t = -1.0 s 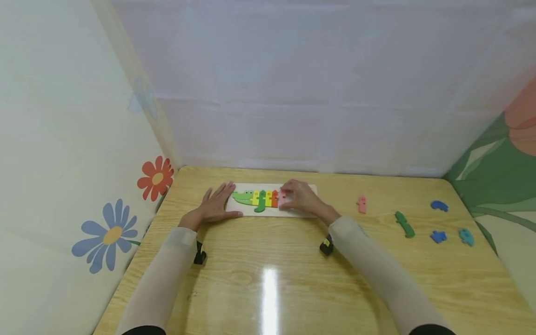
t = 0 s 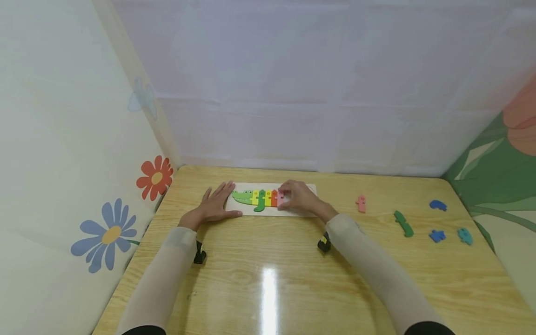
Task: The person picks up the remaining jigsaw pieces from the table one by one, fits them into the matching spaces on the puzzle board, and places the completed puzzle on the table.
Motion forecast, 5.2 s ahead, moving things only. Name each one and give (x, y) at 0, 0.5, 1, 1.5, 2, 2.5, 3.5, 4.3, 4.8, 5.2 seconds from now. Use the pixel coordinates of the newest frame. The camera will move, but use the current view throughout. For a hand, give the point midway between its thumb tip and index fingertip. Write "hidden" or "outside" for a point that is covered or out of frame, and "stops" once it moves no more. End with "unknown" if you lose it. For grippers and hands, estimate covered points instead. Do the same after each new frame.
right hand: (269, 200) (268, 200) (267, 200) (266, 201) (268, 199) (276, 195) (287, 197) (298, 199) (308, 200) (317, 199)

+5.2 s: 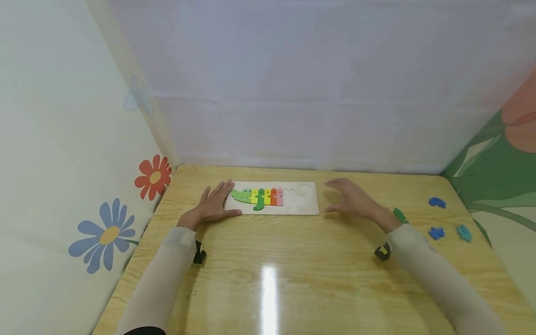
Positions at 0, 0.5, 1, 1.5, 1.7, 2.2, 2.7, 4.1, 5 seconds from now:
right hand: (317, 197) (327, 197) (337, 198) (345, 200) (346, 200) stops

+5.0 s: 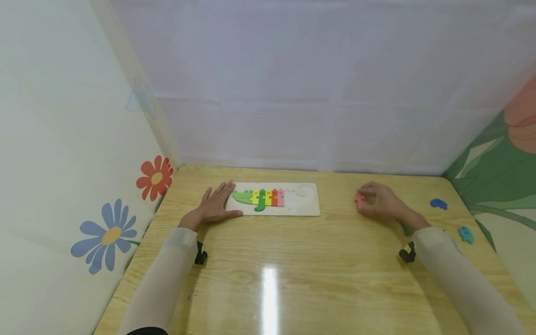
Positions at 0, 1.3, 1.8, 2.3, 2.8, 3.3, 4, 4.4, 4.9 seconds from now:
darker pink puzzle piece: (360, 201) (348, 200) (341, 199) (334, 198) (327, 198) (319, 198) (309, 196) (304, 195) (298, 195)
right hand: (350, 199) (338, 198) (331, 197) (324, 196) (317, 197) (308, 196) (298, 196) (293, 196) (286, 195)

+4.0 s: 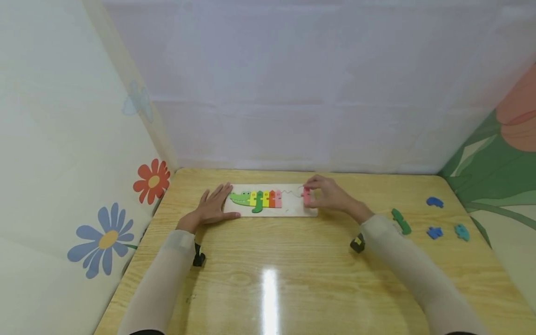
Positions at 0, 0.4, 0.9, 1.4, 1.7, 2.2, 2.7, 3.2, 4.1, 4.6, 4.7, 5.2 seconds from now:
darker pink puzzle piece: (307, 196) (301, 196) (295, 195) (292, 195) (290, 196) (286, 197) stops
right hand: (295, 196) (290, 197) (284, 196) (280, 197) (279, 196) (276, 197) (275, 199) stops

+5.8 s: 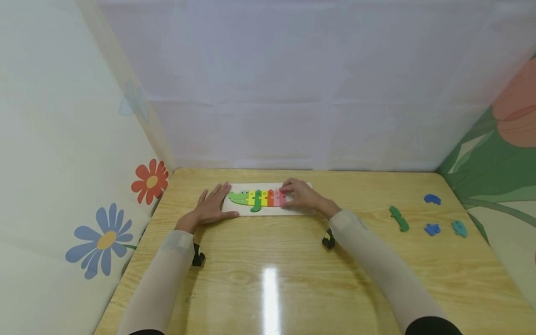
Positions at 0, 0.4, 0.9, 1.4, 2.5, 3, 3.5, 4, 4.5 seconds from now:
right hand: (271, 199) (271, 200) (275, 199) (280, 200) (294, 201) (302, 202) (309, 204) (320, 204) (328, 205)

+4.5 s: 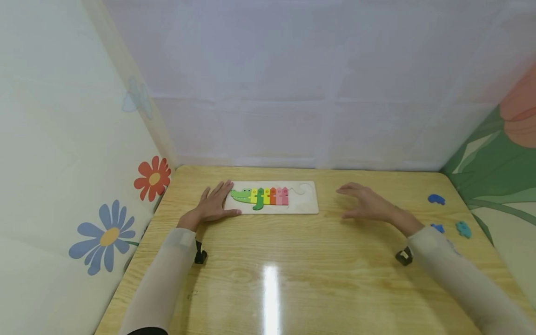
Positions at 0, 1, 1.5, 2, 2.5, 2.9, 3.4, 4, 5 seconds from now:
long dark green puzzle piece: (403, 219) (403, 219) (403, 219) (403, 219) (403, 219) (403, 219) (401, 218) (400, 217) (394, 212)
right hand: (331, 204) (352, 205) (363, 206) (375, 210) (383, 215) (388, 220) (389, 221) (388, 219) (382, 213)

